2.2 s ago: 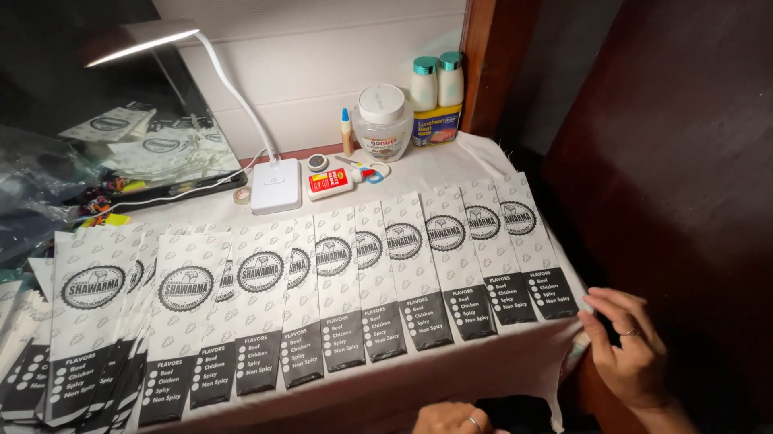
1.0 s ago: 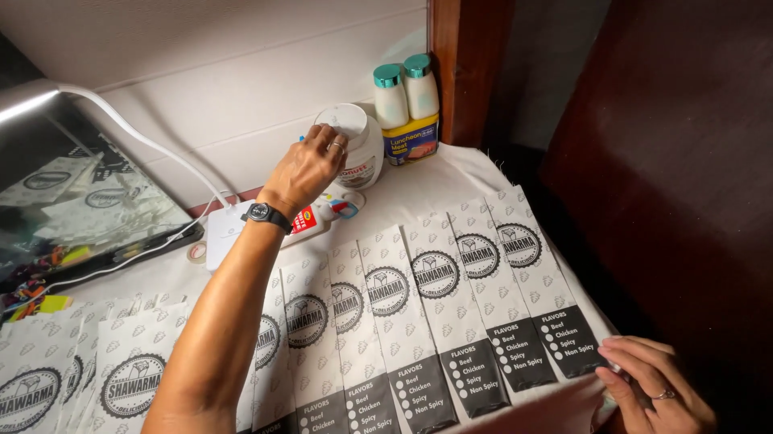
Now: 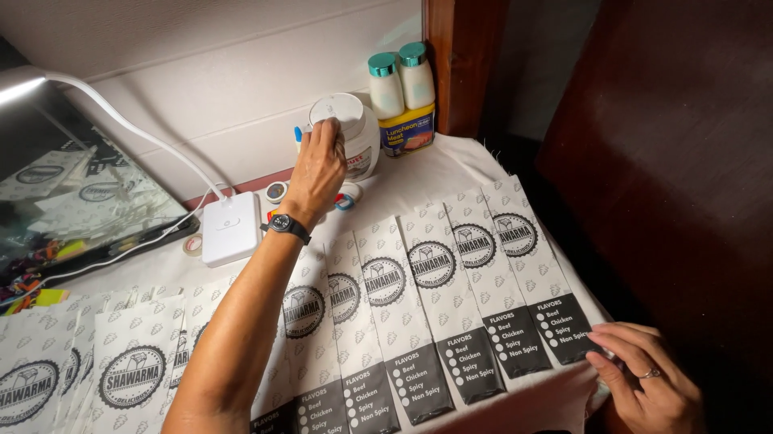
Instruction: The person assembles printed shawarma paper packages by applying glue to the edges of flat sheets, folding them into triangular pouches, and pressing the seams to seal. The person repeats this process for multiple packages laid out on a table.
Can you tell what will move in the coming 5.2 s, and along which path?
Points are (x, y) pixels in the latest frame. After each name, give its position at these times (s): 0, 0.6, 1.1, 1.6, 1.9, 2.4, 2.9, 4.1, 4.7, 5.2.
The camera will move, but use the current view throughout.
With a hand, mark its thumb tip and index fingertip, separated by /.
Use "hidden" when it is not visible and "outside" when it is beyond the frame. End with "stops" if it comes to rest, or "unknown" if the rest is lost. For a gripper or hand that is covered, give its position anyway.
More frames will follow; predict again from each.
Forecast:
clear plastic jar with white lid: (347, 137) (345, 137) (344, 138) (325, 157) (306, 215) outside outside outside outside outside
left hand: (334, 144)/(335, 130) (336, 144)/(335, 137) (327, 147)/(331, 130) (283, 132)/(301, 129) (230, 206)/(246, 194) outside outside outside outside outside
right hand: (589, 350)/(592, 334) (585, 353)/(586, 334) (587, 350)/(590, 332) (591, 354)/(594, 339) (540, 370)/(544, 345) outside/(221, 417) outside/(175, 431) outside outside/(248, 433) outside

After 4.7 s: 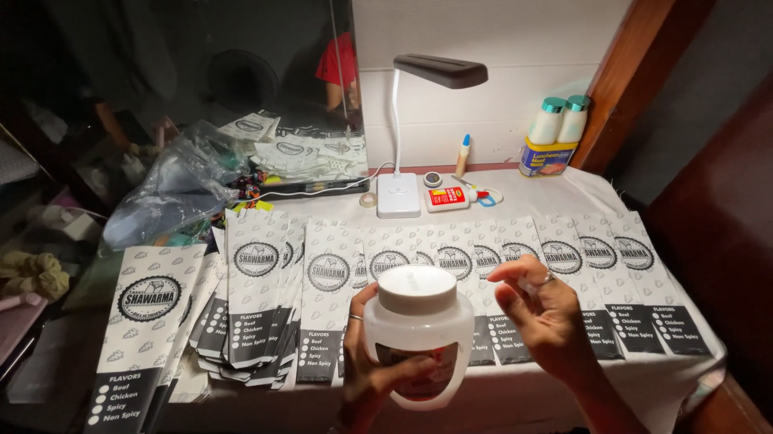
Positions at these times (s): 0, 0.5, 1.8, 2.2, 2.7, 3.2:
clear plastic jar with white lid: (418, 338) (457, 327) (444, 352) (458, 361) (462, 238) (507, 146)
small strip of tape: hidden hidden hidden (457, 351) (663, 285) (726, 304)
left hand: (433, 368)/(390, 285) (479, 368)/(412, 297) (457, 359)/(442, 339) (485, 380)/(420, 316) (475, 281)/(444, 205) (521, 164)/(488, 127)
right hand: (499, 292)/(491, 286) (485, 356)/(474, 280) (464, 343)/(468, 343) (461, 393)/(458, 358) (641, 313)/(630, 281) (741, 287)/(742, 293)

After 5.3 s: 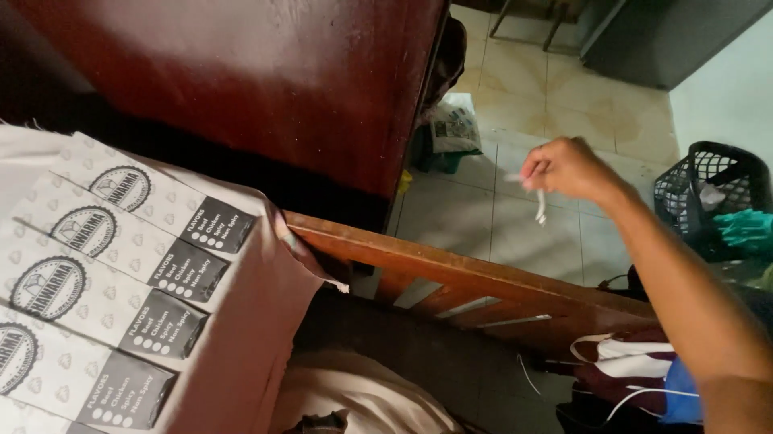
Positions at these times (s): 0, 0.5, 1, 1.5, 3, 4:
printed shawarma paper pouch: (127, 245) (127, 245) (127, 245) (127, 245) (132, 242) (103, 245)
right hand: (531, 186)/(526, 177) (524, 117)/(526, 107) (265, 231)/(257, 226) (250, 227)/(218, 220) (234, 208)/(235, 193) (216, 240)/(188, 235)

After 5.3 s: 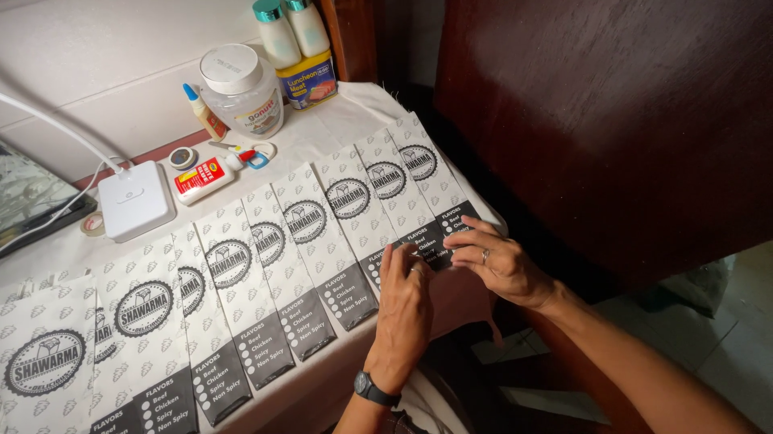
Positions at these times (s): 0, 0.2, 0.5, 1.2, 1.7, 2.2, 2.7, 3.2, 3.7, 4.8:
left hand: (403, 282)/(424, 274) (425, 271)/(424, 280) (425, 271)/(418, 268) (434, 276)/(417, 266) (430, 276)/(425, 268) (365, 312)/(381, 286) (381, 323)/(390, 294) (375, 308)/(386, 302) (383, 302)/(387, 301) (399, 298)/(384, 295)
right hand: (453, 262)/(448, 256) (448, 256)/(454, 259) (443, 255)/(458, 252) (442, 248)/(441, 245) (440, 251)/(438, 245) (429, 278)/(420, 266) (414, 293)/(404, 285) (420, 292)/(411, 289) (408, 280)/(413, 285) (398, 281)/(405, 271)

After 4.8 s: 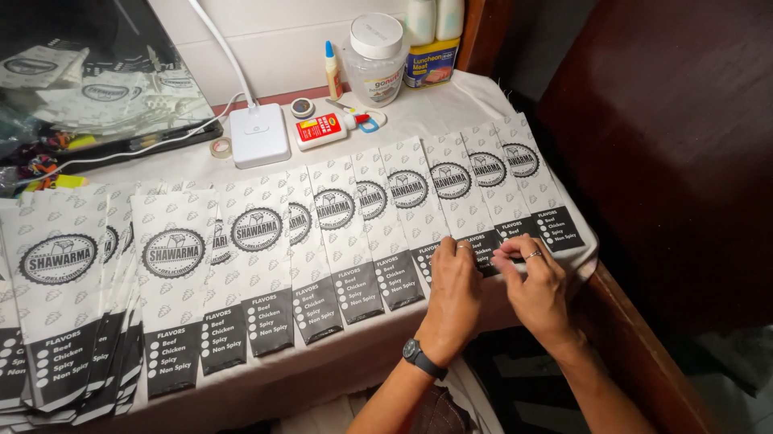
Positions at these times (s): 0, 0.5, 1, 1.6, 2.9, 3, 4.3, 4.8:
left hand: (482, 278)/(471, 271) (455, 287)/(465, 279) (424, 295)/(436, 281) (433, 286)/(435, 293) (419, 289)/(429, 276) (415, 292)/(431, 276) (380, 314)/(394, 304) (392, 302)/(392, 298)
right hand: (489, 260)/(501, 253) (511, 259)/(493, 251) (464, 290)/(460, 277) (466, 279)/(461, 274) (452, 267)/(457, 260) (453, 270)/(457, 261) (423, 305)/(414, 293) (420, 292)/(423, 295)

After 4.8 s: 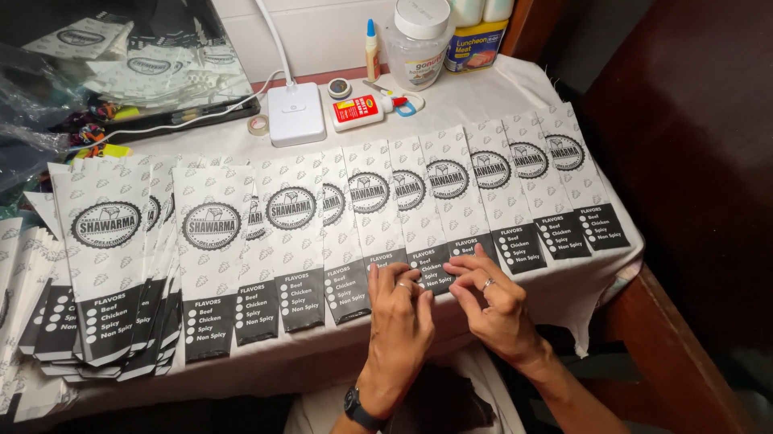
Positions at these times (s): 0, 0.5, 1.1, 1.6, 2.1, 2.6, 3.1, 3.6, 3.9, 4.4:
left hand: (423, 293)/(423, 288) (410, 296)/(419, 290) (416, 294)/(422, 283) (402, 315)/(404, 303) (379, 312)/(377, 296) (381, 307)/(379, 306) (378, 303)/(373, 297) (394, 296)/(380, 289) (373, 304)/(378, 293) (366, 320)/(376, 305)
right hand: (453, 284)/(456, 288) (452, 276)/(448, 268) (447, 277)/(445, 269) (456, 280)/(434, 269) (408, 308)/(402, 294) (413, 303)/(410, 299) (397, 293)/(408, 277) (411, 288)/(405, 279) (398, 293)/(403, 278) (410, 294)/(395, 284)

